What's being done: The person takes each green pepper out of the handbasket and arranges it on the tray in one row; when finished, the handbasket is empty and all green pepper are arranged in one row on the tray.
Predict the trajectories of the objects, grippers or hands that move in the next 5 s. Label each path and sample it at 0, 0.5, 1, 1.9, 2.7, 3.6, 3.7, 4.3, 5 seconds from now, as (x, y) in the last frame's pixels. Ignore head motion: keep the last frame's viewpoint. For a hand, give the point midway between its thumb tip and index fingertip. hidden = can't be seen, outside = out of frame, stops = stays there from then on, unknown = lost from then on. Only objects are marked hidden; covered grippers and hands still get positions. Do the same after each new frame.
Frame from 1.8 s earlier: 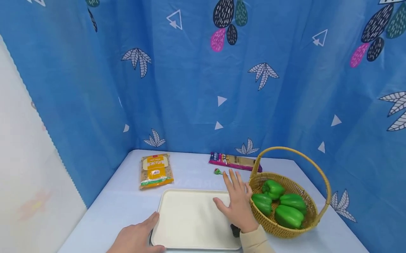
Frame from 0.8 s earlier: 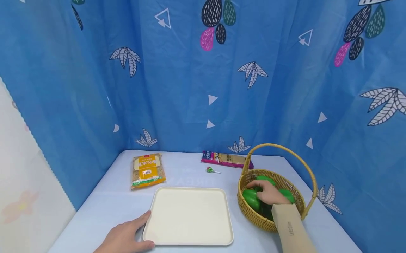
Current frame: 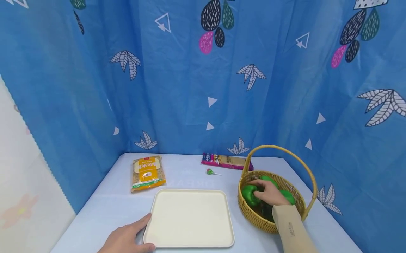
green bell pepper: (251, 195) (250, 194) (251, 193) (250, 190) (246, 175) (164, 193) stops
right hand: (252, 190) (252, 189) (255, 189) (251, 193) (245, 177) (161, 197) (160, 198) (159, 200) (226, 166)

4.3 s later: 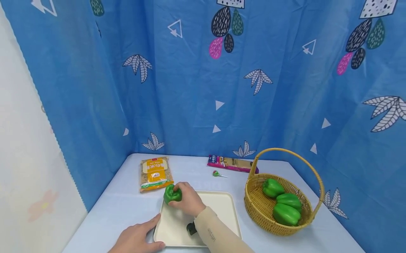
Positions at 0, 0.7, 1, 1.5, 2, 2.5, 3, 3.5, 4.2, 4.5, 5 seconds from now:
green bell pepper: (273, 188) (273, 188) (273, 188) (275, 185) (270, 188) (263, 190) stops
right hand: (169, 199) (235, 168) (262, 177) (270, 181) (268, 185) (259, 186) (263, 181) (268, 181) (263, 184) stops

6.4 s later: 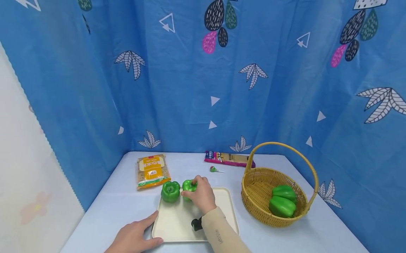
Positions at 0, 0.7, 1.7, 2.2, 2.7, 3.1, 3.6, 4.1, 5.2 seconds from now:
green bell pepper: (285, 193) (285, 193) (278, 190) (275, 189) (262, 189) (261, 188) (260, 189) stops
right hand: (185, 191) (186, 190) (272, 175) (275, 186) (263, 187) (260, 185) (261, 185) (260, 187) (259, 188)

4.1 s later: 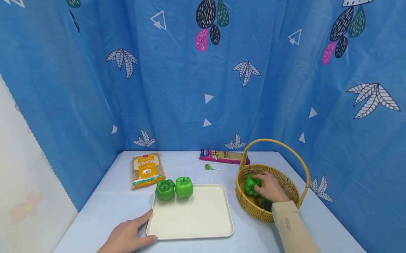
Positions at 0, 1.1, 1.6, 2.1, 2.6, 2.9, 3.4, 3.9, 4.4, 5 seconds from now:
green bell pepper: (252, 186) (251, 187) (251, 184) (253, 183) (254, 184) (254, 184) (253, 184) (253, 184) (253, 173) (205, 185)
right hand: (253, 183) (252, 184) (255, 179) (259, 179) (253, 183) (253, 183) (253, 184) (254, 183) (255, 173) (206, 186)

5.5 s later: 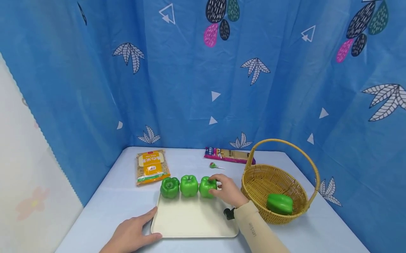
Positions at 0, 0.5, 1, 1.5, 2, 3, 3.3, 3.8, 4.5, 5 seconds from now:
green bell pepper: (280, 204) (280, 204) (280, 204) (280, 204) (276, 205) (274, 197) (270, 191) stops
right hand: (208, 187) (207, 186) (241, 170) (270, 182) (271, 196) (270, 178) (267, 184) (270, 184) (265, 185) (272, 180)

